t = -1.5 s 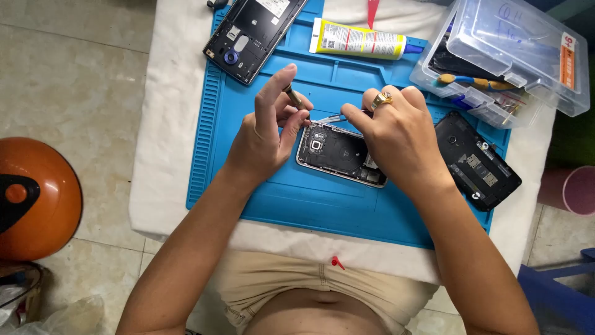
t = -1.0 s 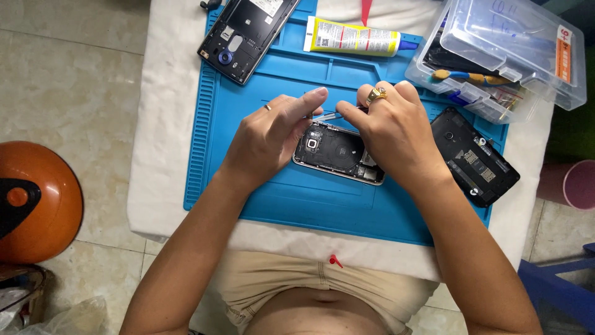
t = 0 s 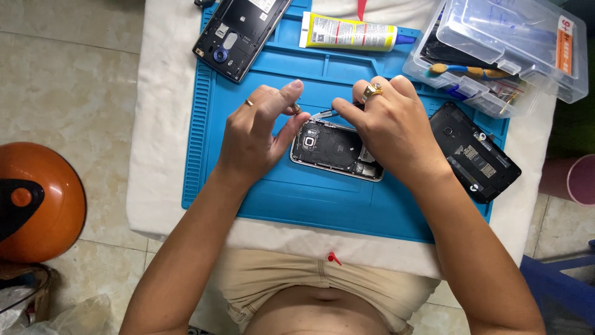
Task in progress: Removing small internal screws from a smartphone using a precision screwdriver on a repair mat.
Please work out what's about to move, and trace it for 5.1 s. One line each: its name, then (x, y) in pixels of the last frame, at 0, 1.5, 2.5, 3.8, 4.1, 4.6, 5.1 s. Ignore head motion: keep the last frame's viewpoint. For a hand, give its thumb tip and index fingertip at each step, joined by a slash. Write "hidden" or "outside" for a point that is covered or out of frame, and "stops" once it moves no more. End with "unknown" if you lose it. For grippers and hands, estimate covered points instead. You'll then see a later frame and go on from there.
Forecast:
gold precision screwdriver: (295, 108) (293, 112) (285, 106) (288, 112) (290, 106) (287, 100) (286, 99)
silver tweezers: (330, 113) (332, 115) (336, 113) (337, 125) stops
left hand: (307, 115)/(296, 88) (308, 118)/(290, 98) (303, 117)/(281, 90) (292, 121)/(284, 93) (294, 118)/(287, 84) (295, 113)/(281, 73) (291, 115)/(278, 71)
right hand: (363, 98)/(349, 111) (359, 102)/(341, 109) (353, 104)/(348, 108) (353, 126)/(355, 126) stops

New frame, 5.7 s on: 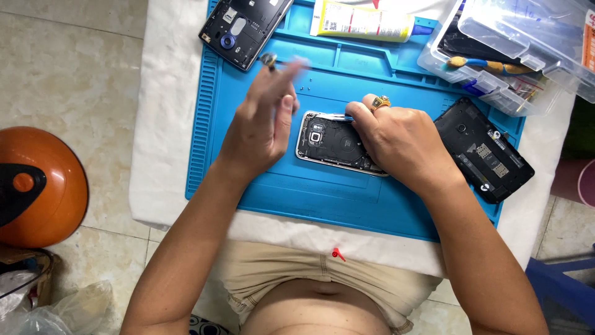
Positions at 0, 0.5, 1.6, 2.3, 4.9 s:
gold precision screwdriver: (272, 69) (299, 84) (287, 90) (269, 77) (302, 108)
silver tweezers: (343, 117) (343, 118) (347, 109) (359, 79) (387, 68)
left hand: (289, 99)/(300, 68) (315, 111)/(307, 110) (303, 97)/(289, 54) (285, 82)/(270, 63) (304, 103)/(292, 109)
right hand: (360, 118)/(364, 120) (358, 116)/(365, 122) (360, 119)/(366, 113) (400, 93)/(369, 71) (434, 255)/(433, 278)

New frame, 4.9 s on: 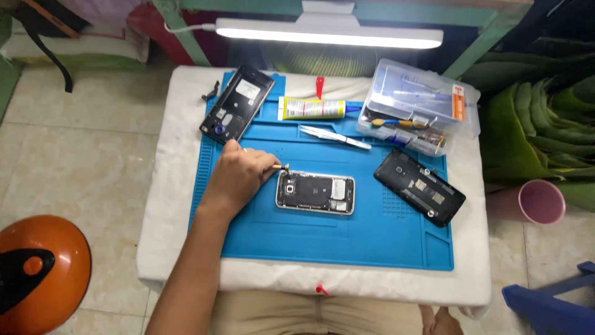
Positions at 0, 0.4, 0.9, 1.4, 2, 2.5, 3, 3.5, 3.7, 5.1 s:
gold precision screwdriver: (276, 167) (271, 160) (278, 160) (275, 144) (260, 127) (264, 138) (287, 149) (275, 170) (282, 178) hidden
opened silver-framed smartphone: (315, 193) (315, 193) (314, 191) (313, 186) (312, 185) (314, 186) (307, 180) stops
left hand: (278, 164)/(269, 169) (274, 164)/(276, 158) (276, 160)/(268, 157) (274, 145)/(277, 143) (272, 130)/(270, 136) (285, 143)/(276, 119) (305, 165)/(287, 130) (291, 182)/(278, 155) (296, 188)/(285, 163) (297, 189)/(303, 171)
right hand: (424, 293)/(433, 320) (349, 256)/(355, 257) (325, 167)/(324, 160) (303, 211)/(302, 162) (303, 212)/(300, 167) (331, 213)/(328, 173) (319, 206)/(314, 166) (310, 207)/(313, 156) (312, 203)/(307, 157) (510, 297)/(506, 285)

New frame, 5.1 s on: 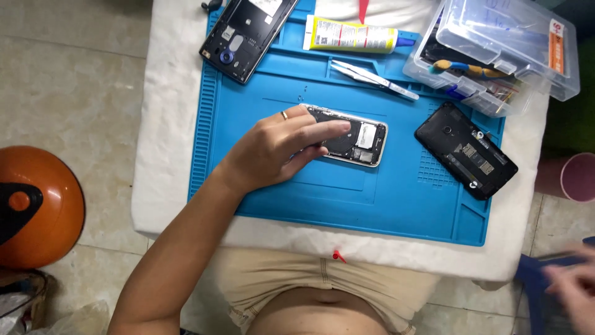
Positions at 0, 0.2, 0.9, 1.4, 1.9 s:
opened silver-framed smartphone: (342, 138) (342, 138) (358, 139) (343, 141) (328, 131)
left hand: (324, 148)/(340, 127) (321, 144)/(340, 121) (318, 152)/(326, 130) (325, 146)/(341, 124) (316, 136)/(338, 111)
right hand: (528, 275)/(527, 262) (464, 288)/(491, 295) (343, 150)/(358, 143) (329, 163)/(325, 119) (325, 155)/(332, 124)

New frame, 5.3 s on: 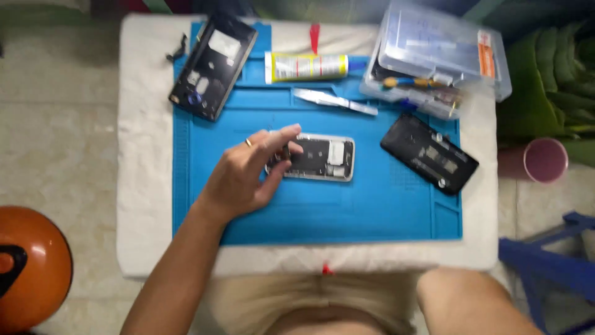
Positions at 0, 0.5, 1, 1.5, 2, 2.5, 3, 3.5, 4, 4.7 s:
gold precision screwdriver: (285, 152) (294, 157) (292, 157) (290, 157) (287, 157) (244, 124) (234, 127) (215, 120) (238, 118) (249, 101)
left hand: (292, 161)/(302, 126) (299, 163)/(310, 132) (304, 165)/(318, 142) (301, 168)/(318, 148) (298, 162)/(298, 131) (259, 123)/(253, 117) (252, 125)/(246, 121) (234, 118)/(237, 120) (245, 115)/(245, 115) (265, 101)/(255, 99)

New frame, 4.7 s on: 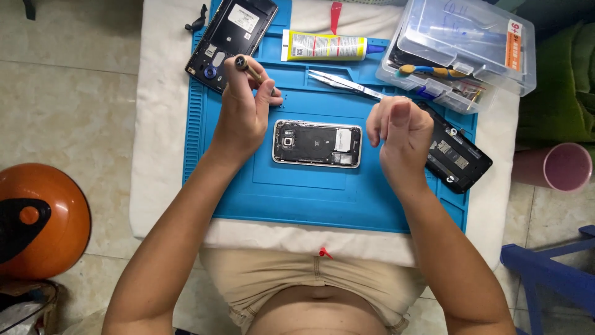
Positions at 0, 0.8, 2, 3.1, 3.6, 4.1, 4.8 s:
left hand: (271, 79)/(261, 76) (320, 163)/(322, 144) (314, 156)/(316, 138) (321, 158)/(338, 150) (324, 157)/(343, 142) (323, 155)/(338, 141) (325, 160)/(338, 151)
right hand: (404, 103)/(385, 137) (322, 166)/(316, 121) (320, 165)/(315, 119) (325, 164)/(318, 120) stops

